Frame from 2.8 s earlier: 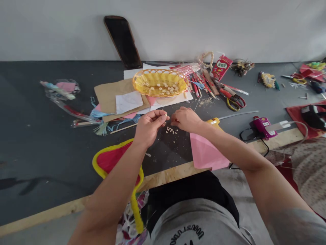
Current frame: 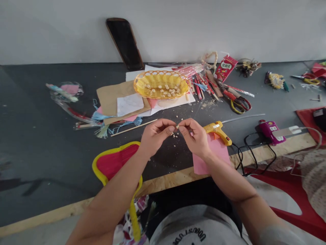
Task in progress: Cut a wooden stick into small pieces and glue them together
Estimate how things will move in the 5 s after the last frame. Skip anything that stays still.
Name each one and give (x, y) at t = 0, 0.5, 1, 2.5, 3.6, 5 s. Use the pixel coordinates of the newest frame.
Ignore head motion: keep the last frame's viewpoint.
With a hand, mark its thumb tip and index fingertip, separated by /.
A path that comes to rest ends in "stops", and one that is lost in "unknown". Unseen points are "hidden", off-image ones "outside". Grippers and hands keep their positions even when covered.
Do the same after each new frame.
yellow hot glue gun: (216, 129) (216, 129) (216, 129) (216, 129) (215, 131) (202, 121)
left hand: (177, 128)/(176, 125) (178, 130)/(178, 131) (177, 129)/(178, 132) (177, 131)/(176, 134) (172, 127)/(172, 128) (170, 127)/(171, 128)
right hand: (181, 127)/(179, 128) (181, 129)/(178, 131) (181, 129)/(180, 128) (178, 133)/(175, 132) (219, 130)/(217, 126) (202, 133)/(199, 129)

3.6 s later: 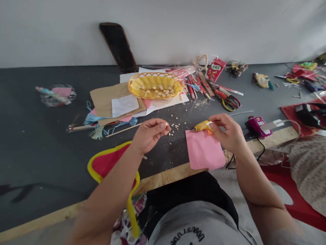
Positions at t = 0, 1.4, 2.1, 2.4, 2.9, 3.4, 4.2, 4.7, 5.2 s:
yellow hot glue gun: (206, 127) (194, 118) (193, 120) (193, 121) (193, 121) (193, 121) (193, 122) (193, 122) (202, 110)
small cluster of glued wooden pieces: (168, 125) (165, 123) (165, 124) (165, 124) (166, 124) (166, 125) (165, 123) (166, 122) (161, 118)
left hand: (167, 124)/(167, 125) (165, 124)/(165, 125) (165, 124)/(165, 125) (165, 124)/(166, 125) (166, 125)/(166, 125) (166, 125)/(165, 126) (166, 123)/(164, 126) (167, 122)/(164, 124) (162, 119)/(159, 122)
right hand: (211, 126)/(209, 122) (195, 128)/(192, 125) (193, 130)/(192, 128) (193, 130)/(192, 128) (192, 129)/(192, 132) (192, 129)/(193, 131) (192, 129)/(193, 127) (192, 130)/(192, 127) (204, 115)/(205, 112)

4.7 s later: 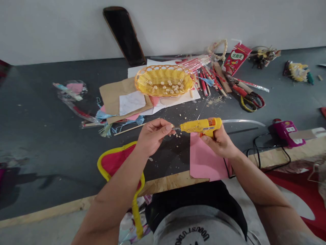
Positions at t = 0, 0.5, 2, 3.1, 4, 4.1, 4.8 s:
yellow hot glue gun: (204, 127) (217, 113) (220, 118) stops
small cluster of glued wooden pieces: (173, 127) (168, 123) (163, 123) (164, 123) (176, 131) stops
left hand: (174, 127)/(171, 127) (168, 123)/(165, 126) (163, 124)/(162, 127) (164, 125)/(163, 128) (177, 134)/(175, 133) stops
right hand: (202, 136)/(202, 132) (219, 119)/(220, 114) (172, 132)/(174, 131) (176, 130)/(175, 130) (181, 131)/(176, 133) stops

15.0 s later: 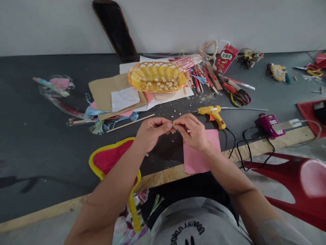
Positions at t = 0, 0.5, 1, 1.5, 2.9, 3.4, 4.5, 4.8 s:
small cluster of glued wooden pieces: (173, 124) (172, 124) (172, 123) (173, 125) (173, 125) (173, 126) (157, 112) (159, 113)
left hand: (175, 125)/(174, 125) (175, 126)/(172, 127) (175, 124)/(171, 125) (176, 128)/(173, 125) (174, 125)/(173, 125) (175, 127)/(172, 128) (160, 114)/(158, 115) (161, 114)/(160, 116)
right hand: (177, 124)/(173, 125) (176, 125)/(172, 127) (174, 126)/(173, 123) (176, 125)/(174, 127) (175, 128)/(173, 124) (175, 127)/(172, 127) (189, 113)/(192, 118) (190, 114)/(193, 118)

